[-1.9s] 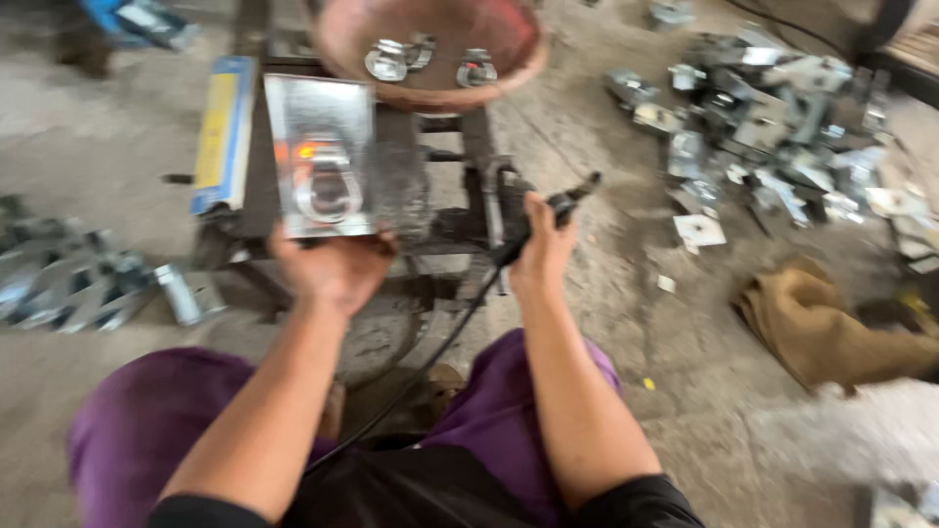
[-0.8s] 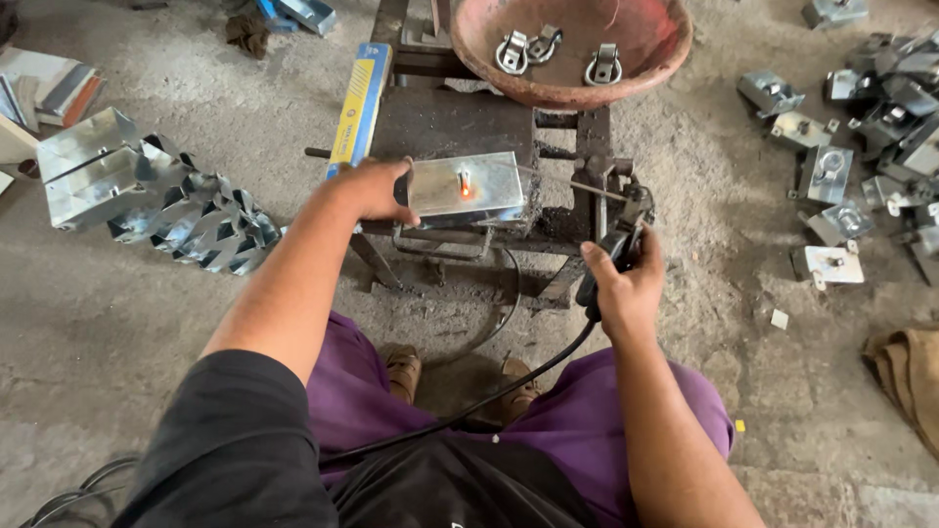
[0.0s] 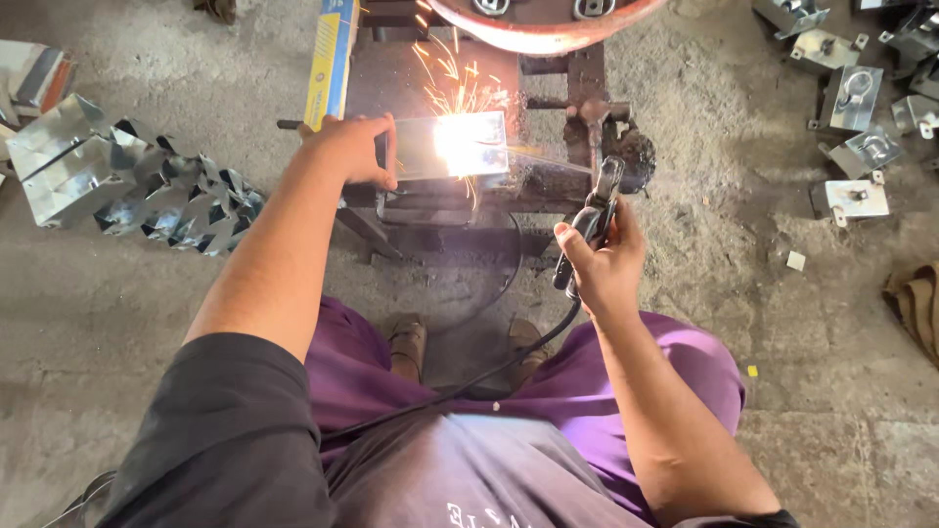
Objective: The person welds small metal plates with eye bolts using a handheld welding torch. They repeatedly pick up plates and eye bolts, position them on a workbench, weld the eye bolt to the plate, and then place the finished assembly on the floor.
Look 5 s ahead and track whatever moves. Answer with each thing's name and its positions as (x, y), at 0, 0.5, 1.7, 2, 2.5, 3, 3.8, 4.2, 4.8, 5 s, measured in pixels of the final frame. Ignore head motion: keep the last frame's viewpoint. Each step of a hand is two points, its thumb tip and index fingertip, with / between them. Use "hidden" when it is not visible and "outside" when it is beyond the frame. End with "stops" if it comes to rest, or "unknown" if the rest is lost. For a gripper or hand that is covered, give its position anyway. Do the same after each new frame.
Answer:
black welding electrode holder: (590, 224) (589, 233) (607, 223) (508, 232) (314, 285) (302, 277) (314, 273) (326, 275) (425, 243) (721, 310)
left hand: (389, 193)/(388, 125) (391, 193)/(389, 119) (400, 196)/(375, 114) (478, 277)/(467, 245) (503, 328)/(509, 310) (508, 329)/(518, 311) (502, 332)/(513, 312) (507, 332)/(517, 306) (499, 320)/(506, 294) (452, 226)/(443, 187)
right hand: (564, 227)/(587, 205) (570, 229)/(587, 210) (628, 202)/(622, 195) (534, 256)/(582, 211) (414, 298)/(419, 259) (411, 290)/(420, 254) (428, 289)/(426, 252) (429, 289)/(436, 250) (526, 240)/(543, 214) (828, 299)/(765, 289)

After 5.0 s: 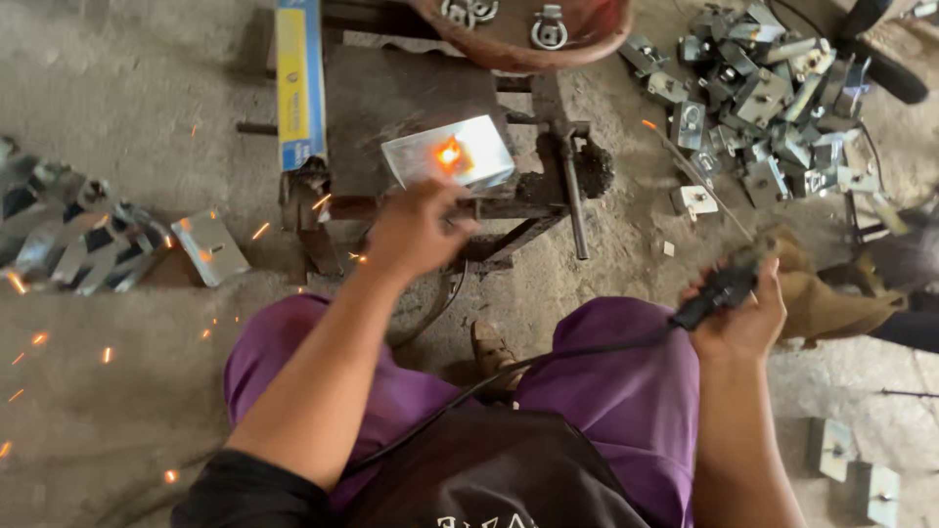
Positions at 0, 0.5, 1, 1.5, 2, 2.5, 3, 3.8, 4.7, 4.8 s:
shiny metal box plate with attached ring: (448, 158) (420, 153) (482, 210) (843, 409) stops
black welding electrode holder: (729, 282) (692, 386) (708, 397) stops
shiny slotted metal box plate: (210, 246) (210, 246) (210, 246) (210, 246) (210, 246) (210, 246) (210, 246) (210, 246) (363, 199) (387, 218)
small metal pin: hidden hidden hidden hidden hidden hidden hidden (501, 285) (514, 257) (516, 254)
left hand: (475, 232)/(461, 195) (422, 219)/(404, 162) (621, 307)/(679, 225) (822, 406)/(849, 327) (426, 253)/(414, 217) (306, 355)/(290, 338) (269, 358)/(248, 353) (230, 271)/(219, 259) (273, 191)/(294, 165) (313, 197)/(324, 185)
right hand: (776, 268)/(729, 265) (707, 376)/(688, 387) (714, 433)/(705, 452) (740, 463)/(735, 480) (808, 414)/(795, 427) (660, 290)/(656, 289) (512, 291)/(516, 278) (489, 294)/(489, 281) (561, 268)/(558, 257) (569, 253)/(566, 243)

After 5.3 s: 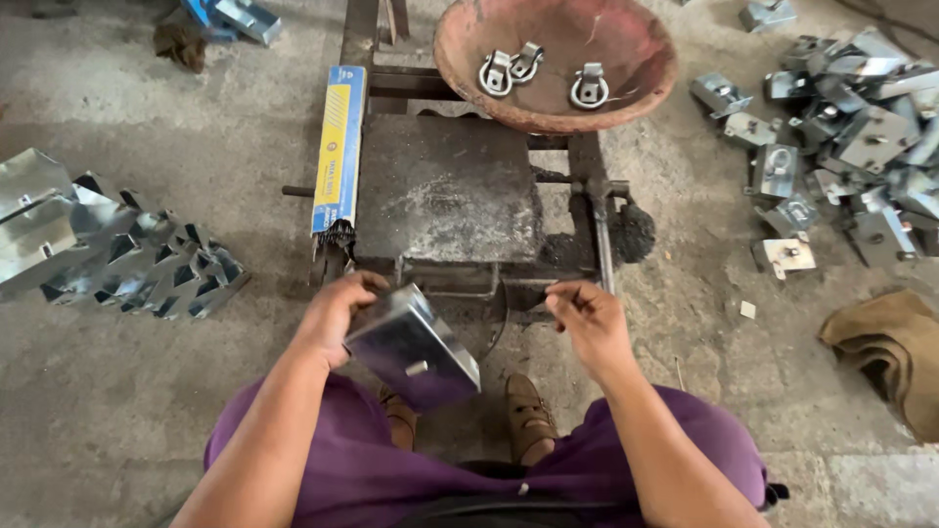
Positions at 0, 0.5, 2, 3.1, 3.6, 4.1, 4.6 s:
shiny slotted metal box plate: (414, 349) (408, 353) (452, 252) hidden (430, 220) (433, 227) (433, 217)
steel eye ring with bracket: (590, 87) (590, 87) (590, 87) (590, 87) (590, 87) (621, 124) (620, 127)
small metal pin: (540, 307) (485, 315) hidden hidden hidden hidden hidden
left hand: (368, 292)/(381, 283) (410, 298)/(417, 298) (484, 280)/(483, 269) (569, 110)/(550, 104) (574, 123)/(573, 109) (603, 155)/(595, 137) (603, 162)/(594, 146)
right hand: (551, 299)/(548, 294) (494, 312)/(505, 304) (502, 297)/(512, 281) (504, 304)/(504, 280) (515, 317)/(510, 285) stops

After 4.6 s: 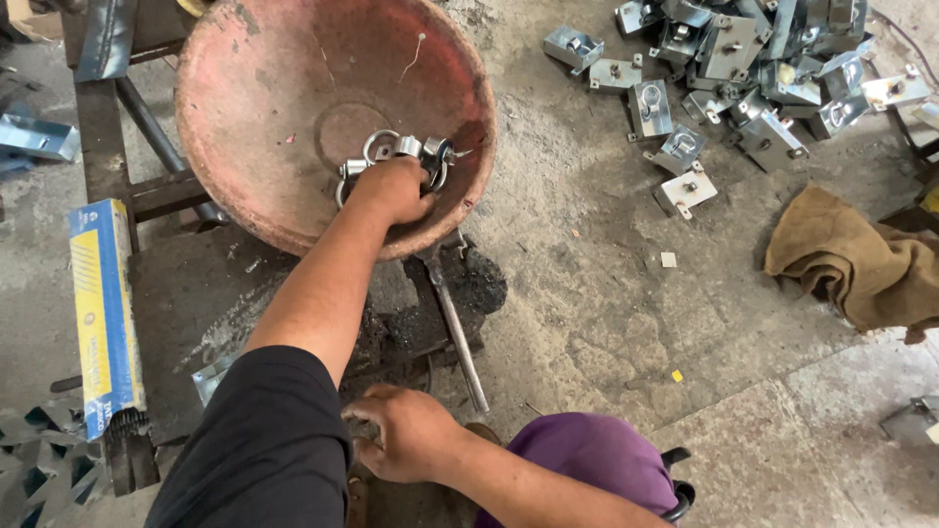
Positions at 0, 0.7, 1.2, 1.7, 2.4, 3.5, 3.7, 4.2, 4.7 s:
shiny slotted metal box plate: (217, 378) (269, 437) stops
steel eye ring with bracket: (433, 163) (376, 177) (333, 400) (302, 418) (256, 391) (260, 387) (268, 383) (280, 377) (289, 391)
metal-handled hammer: (455, 323) (455, 323) (455, 323) (455, 323) (456, 278) (408, 472) (423, 399) (436, 333) (498, 448)
left hand: (432, 204)/(420, 187) (388, 201)/(385, 182) (343, 430)/(325, 406) (275, 387)/(283, 381) (254, 355)/(250, 352) (251, 356)/(253, 348) (258, 352)/(262, 346) (271, 348)/(267, 330) (282, 359)/(285, 341)
right hand: (361, 448)/(346, 418) (367, 369)/(369, 357) (383, 398)/(356, 348) (362, 433)/(342, 411) (472, 324)/(484, 293) outside/(445, 515) outside (479, 455)/(496, 450) outside

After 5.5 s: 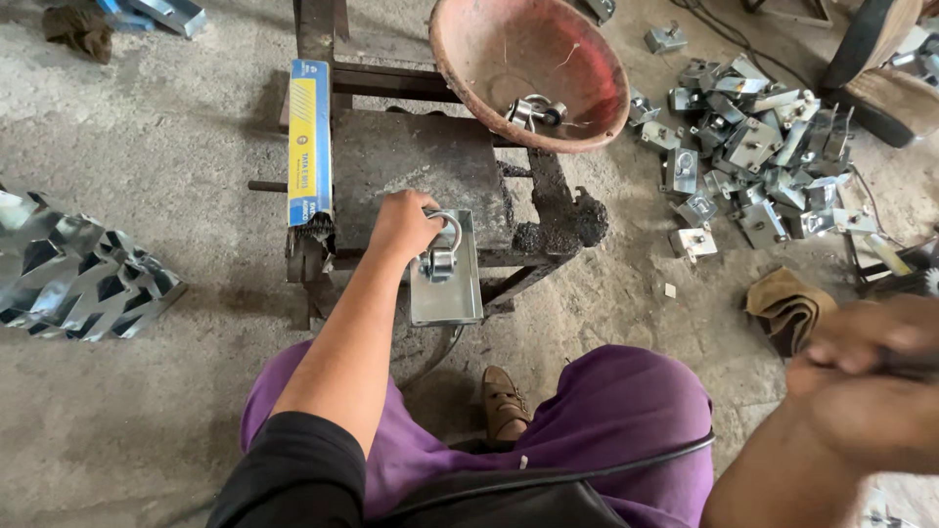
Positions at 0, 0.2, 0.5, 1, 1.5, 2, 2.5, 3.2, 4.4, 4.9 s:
black welding electrode holder: hidden hidden hidden hidden hidden hidden (809, 277) (545, 274) (531, 273) (530, 269)
shiny slotted metal box plate: (445, 270) (445, 270) (445, 270) (432, 180) (420, 185) stops
metal-handled hammer: (913, 361) (713, 304) (546, 256) (583, 224) stops
left hand: (444, 222)/(439, 205) (441, 221)/(436, 212) (437, 225)/(433, 215) (444, 226)/(435, 212) (419, 180)/(415, 162) (428, 178)/(425, 168) (406, 167)/(411, 161) (413, 174)/(413, 168) stops
right hand: (917, 358)/(856, 327) (595, 343)/(592, 316) (561, 323)/(560, 306) (586, 272)/(591, 248) (628, 291)/(640, 271) (683, 438)/(680, 419) (861, 275)/(813, 258) (520, 286)/(551, 268) (507, 284)/(535, 265) (508, 284)/(536, 266)

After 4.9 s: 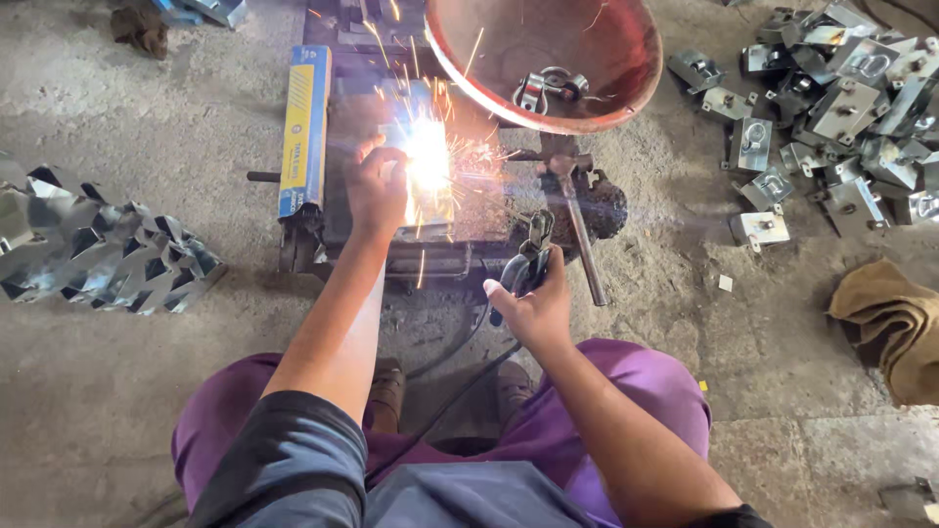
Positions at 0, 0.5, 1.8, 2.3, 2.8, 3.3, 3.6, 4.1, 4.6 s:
black welding electrode holder: (524, 264) (522, 265) (571, 224) (608, 234) (606, 235) (602, 240) (579, 273) (561, 263) (561, 259)
shiny slotted metal box plate: (421, 173) (421, 173) (416, 174) (409, 168) (418, 167) (426, 199) stops
left hand: (402, 166)/(403, 160) (401, 165)/(400, 158) (453, 217)/(374, 194) (367, 214)/(405, 203) (366, 219)/(443, 204) (383, 251)/(372, 160) (368, 243)/(368, 170) stops
right hand: (491, 282)/(523, 263) (489, 282)/(523, 261) (548, 212)/(569, 207) (590, 218)/(615, 215) (597, 219)/(615, 217) (590, 225)/(601, 224) (553, 269)/(580, 243) (537, 264)/(561, 236) (536, 266)/(557, 250)

